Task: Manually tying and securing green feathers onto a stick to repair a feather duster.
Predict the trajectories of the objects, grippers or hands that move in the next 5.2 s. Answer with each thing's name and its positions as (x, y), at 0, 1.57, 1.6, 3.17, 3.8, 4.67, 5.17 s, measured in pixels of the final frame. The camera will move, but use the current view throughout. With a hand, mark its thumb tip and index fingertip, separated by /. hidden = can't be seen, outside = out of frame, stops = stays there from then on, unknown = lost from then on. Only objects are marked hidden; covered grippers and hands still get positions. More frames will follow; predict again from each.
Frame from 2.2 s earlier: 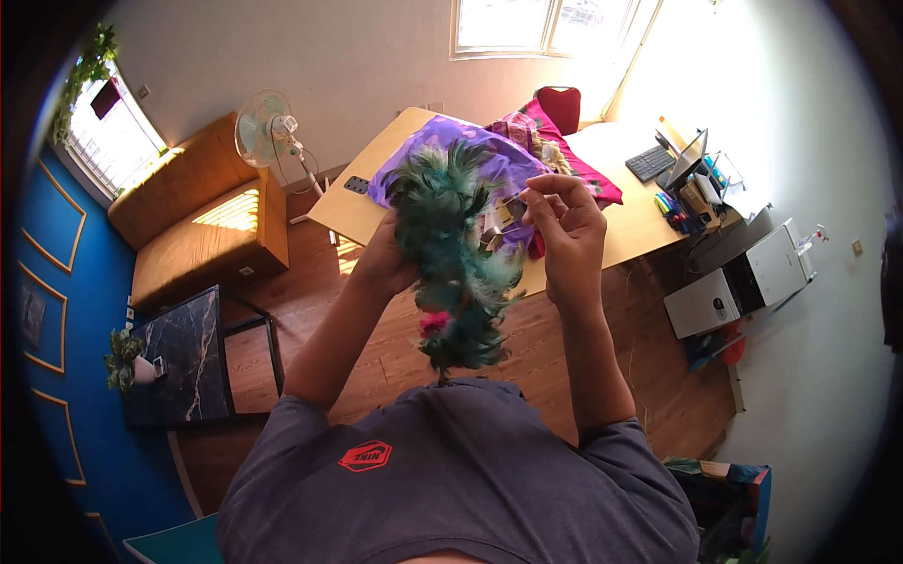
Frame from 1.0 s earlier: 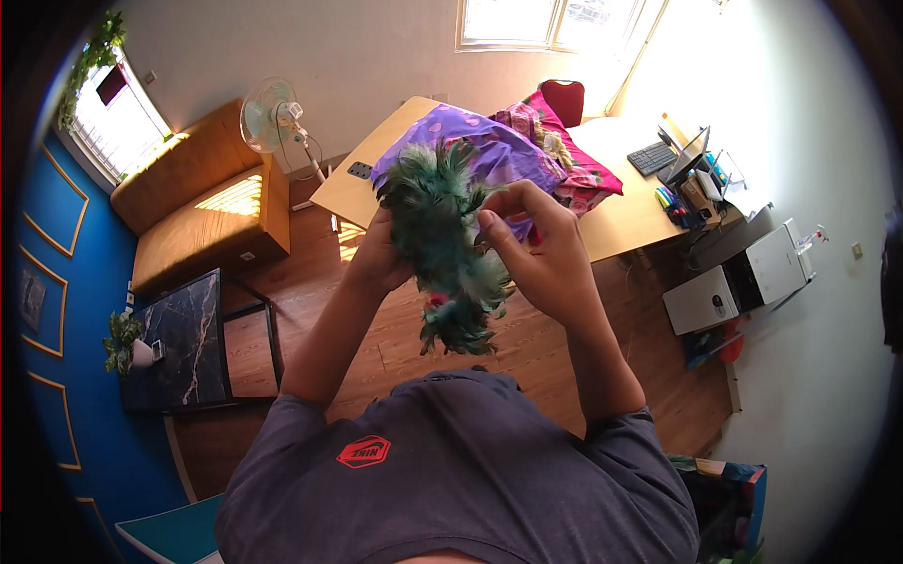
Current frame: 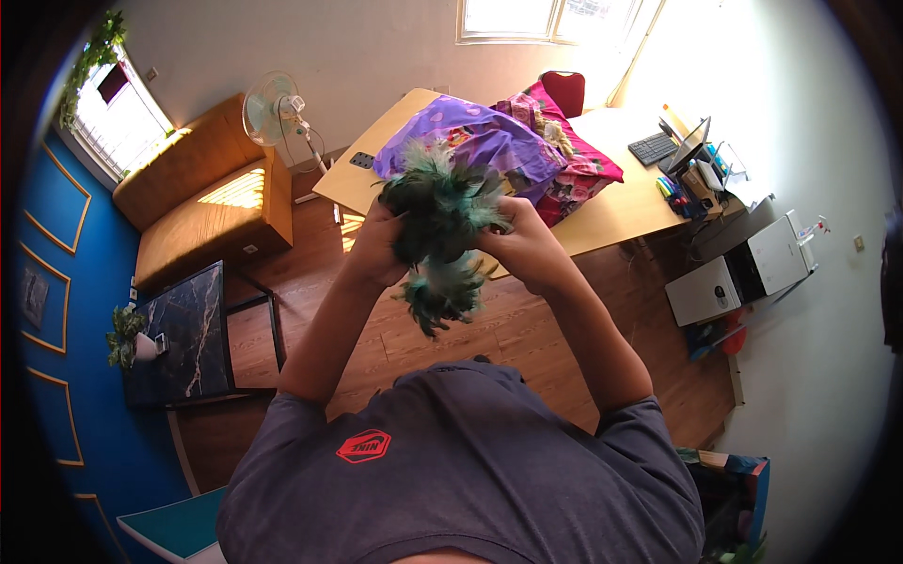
green feather duster: (440, 228) (449, 198) (451, 197) (429, 185) (421, 181) (392, 200) (460, 195)
thin pale thread: hidden (481, 70) (484, 65) (543, 151) (455, 223) (431, 231) (408, 253)
left hand: (420, 209)/(433, 186) (422, 172)/(439, 157) (421, 169)/(444, 155) (418, 222)/(442, 220) (398, 218)/(422, 210) (375, 226)/(397, 220) (415, 249)/(405, 235)
right hand: (460, 229)/(454, 224) (508, 70)/(500, 76) (511, 64)/(503, 69) (567, 133)/(565, 133) (476, 231)/(474, 232) (450, 222)/(444, 226) (398, 281)/(388, 272)

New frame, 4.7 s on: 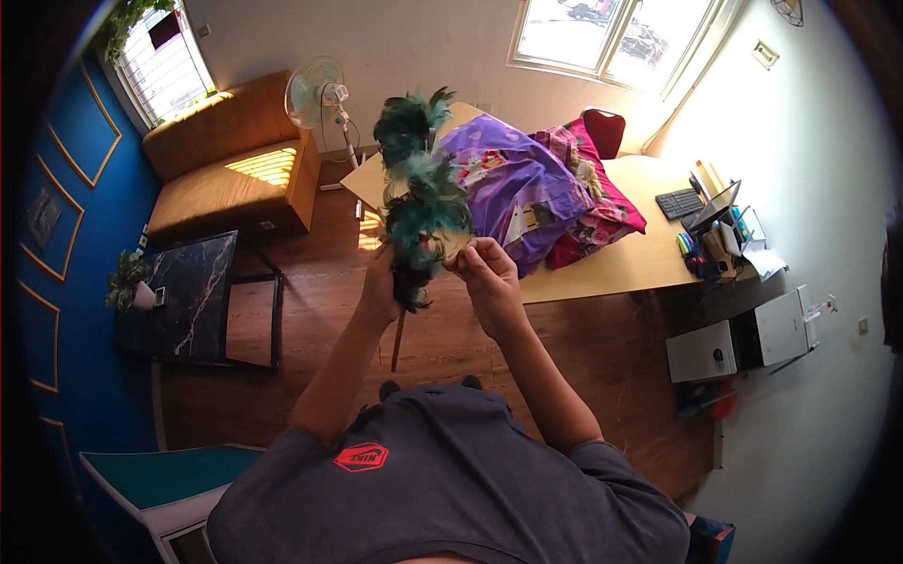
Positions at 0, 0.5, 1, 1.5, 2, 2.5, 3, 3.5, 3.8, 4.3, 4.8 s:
green feather duster: (419, 214) (486, 224) (537, 321) (385, 231) (428, 250) (397, 228) (440, 202) (402, 191) (418, 184) (444, 181) (461, 202)
thin pale thread: (451, 254) (426, 273) (393, 298) (413, 267) hidden hidden hidden hidden hidden hidden hidden
left hand: (397, 237)/(420, 235) (432, 267)/(425, 252) (442, 351)/(437, 312) (376, 251)/(385, 251) (391, 322)/(414, 328) (392, 311)/(399, 310) (405, 310)/(401, 307) (394, 310)/(410, 296) (388, 306)/(411, 296) (393, 291)/(429, 279) (436, 310)/(449, 308)
right hand: (471, 249)/(465, 252) (411, 298)/(403, 287) (409, 267)/(411, 272) (419, 267)/(417, 266) (411, 282)/(411, 282) (416, 284)/(416, 280) (423, 296)/(417, 287) (422, 290)/(411, 273) (418, 294)/(416, 279) (426, 252)/(428, 246) (454, 237)/(457, 239)

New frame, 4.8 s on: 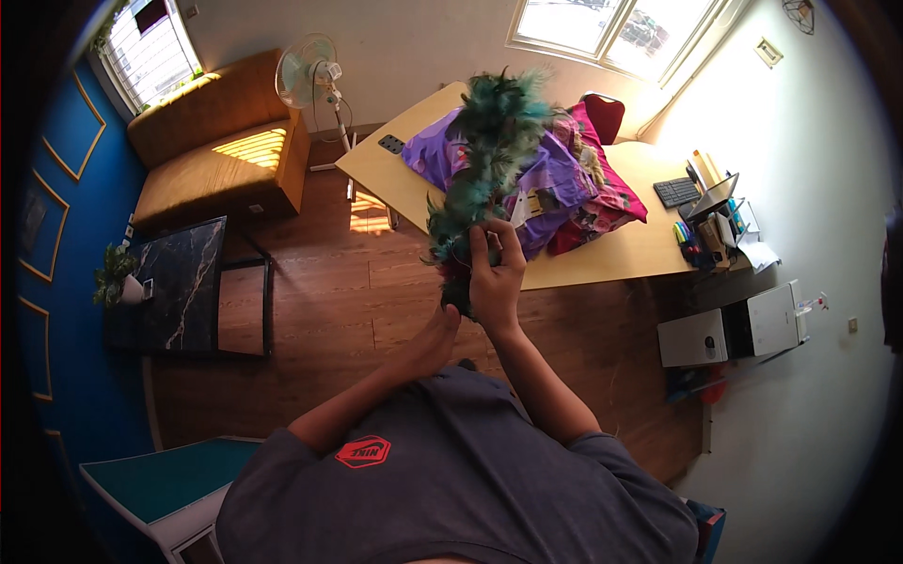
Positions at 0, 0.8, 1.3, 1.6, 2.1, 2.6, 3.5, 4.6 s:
green feather duster: (478, 190) (440, 198) (457, 193) (491, 216) (487, 244) (494, 252) (496, 257) (390, 222)
thin pale thread: hidden (426, 268) (443, 226) hidden hidden hidden hidden hidden
left hand: (451, 304)/(461, 300) (427, 242)/(446, 231) (450, 245)/(444, 229) (468, 253)/(470, 237) (463, 271)/(476, 273) (446, 290)/(460, 291) (437, 300)/(450, 301) (369, 255)/(381, 245)
right hand: (475, 229)/(477, 231) (437, 232)/(445, 228) (454, 229)/(461, 224) (449, 235)/(458, 224) (457, 233)/(462, 225) (468, 265)/(441, 252) (478, 273)/(456, 253) (432, 257)/(428, 253)

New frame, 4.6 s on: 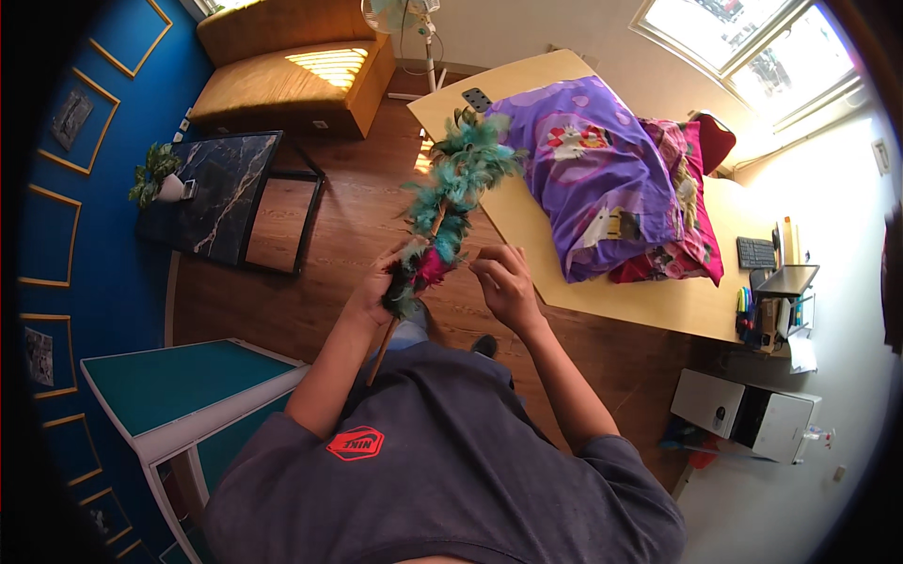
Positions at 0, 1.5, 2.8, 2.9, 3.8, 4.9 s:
green feather duster: (443, 214) (321, 36) (300, 25) (300, 26) (293, 27) (288, 26)
left hand: (408, 247)/(425, 239) (325, 59)/(324, 55) (297, 45)/(296, 41) (297, 46)/(295, 41) (290, 46)/(289, 46) (281, 51)/(287, 41)
right hand: (479, 269)/(475, 266) (334, 53)/(334, 53) (307, 42)/(308, 41) (307, 42)/(309, 41) (300, 46)/(303, 44) (291, 47)/(296, 42)

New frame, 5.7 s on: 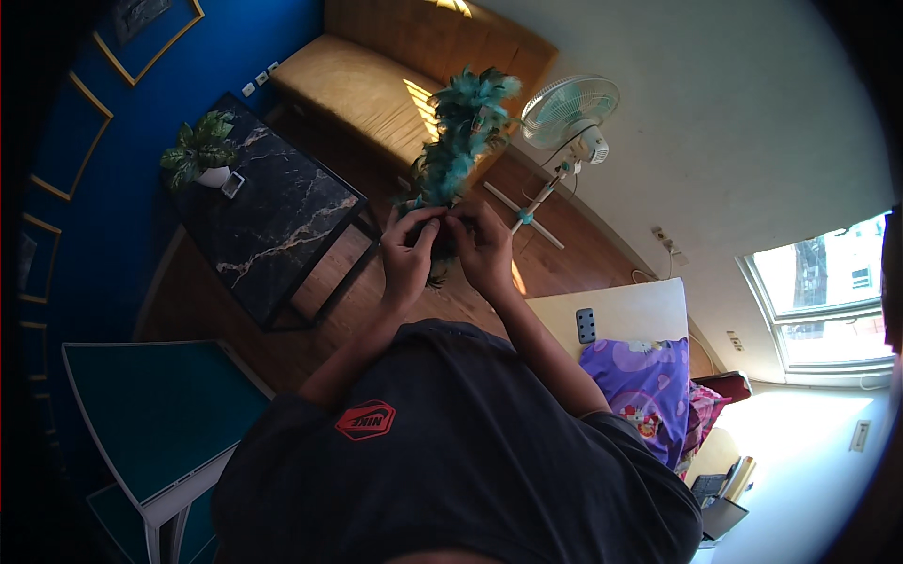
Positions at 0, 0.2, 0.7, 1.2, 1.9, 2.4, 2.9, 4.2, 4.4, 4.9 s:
green feather duster: (450, 169) (449, 168) (406, 155) (337, 155) (406, 59) (386, 27) (386, 8) outside outside outside
left hand: (434, 222)/(443, 210) (439, 218)/(441, 209) (396, 211)/(397, 204) (324, 209)/(323, 203) (396, 88)/(392, 86) (380, 48)/(377, 48) (376, 20)/(375, 23) (321, 6)/(320, 8) (319, 1)/(319, 4) outside
right hand: (452, 218)/(456, 215) (451, 220)/(453, 217) (408, 212)/(407, 209) (337, 199)/(338, 199) (404, 95)/(405, 92) (389, 49)/(386, 44) (379, 23)/(383, 22) (327, 4)/(328, 4) outside outside

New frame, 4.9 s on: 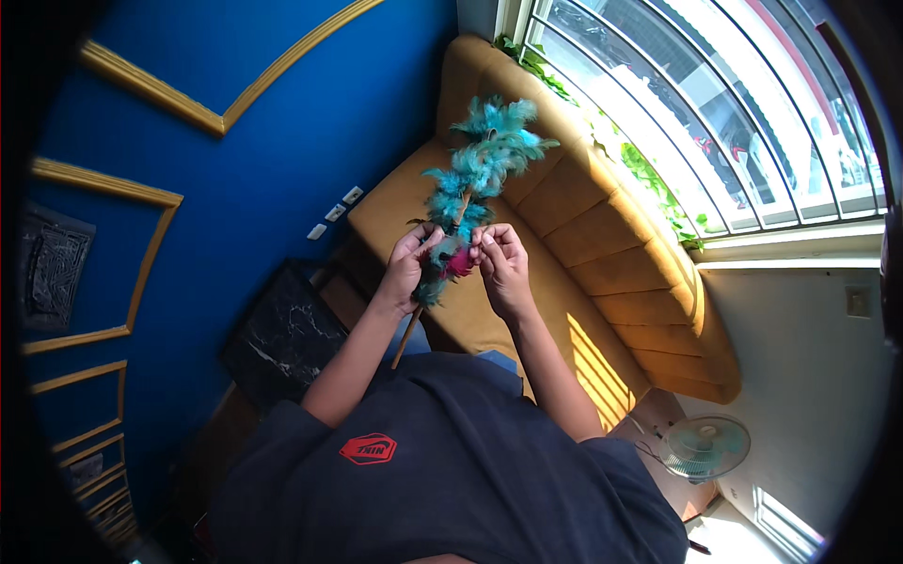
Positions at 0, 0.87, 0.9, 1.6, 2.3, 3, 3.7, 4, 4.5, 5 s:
green feather duster: (464, 204) (499, 125) (503, 126) (513, 122) (523, 154) (532, 165) (535, 173) (541, 171) (554, 175) (544, 173)
thin pale thread: (473, 238) hidden hidden hidden (536, 201) hidden hidden hidden (548, 208) hidden
left hand: (437, 229)/(445, 231) (478, 180)/(475, 157) (484, 181)/(480, 157) (496, 189)/(489, 167) (509, 197)/(508, 192) (519, 216)/(517, 204) (521, 218)/(519, 209) (526, 221)/(523, 215) (534, 221)/(523, 203) (526, 217)/(521, 205)
right hand: (485, 235)/(483, 236) (487, 173)/(488, 171) (487, 177)/(489, 174) (470, 194)/(470, 182) (558, 198)/(555, 196) (545, 196)/(546, 196) (545, 215)/(550, 204) (548, 211)/(555, 196) (565, 211)/(577, 207) (553, 225)/(553, 220)

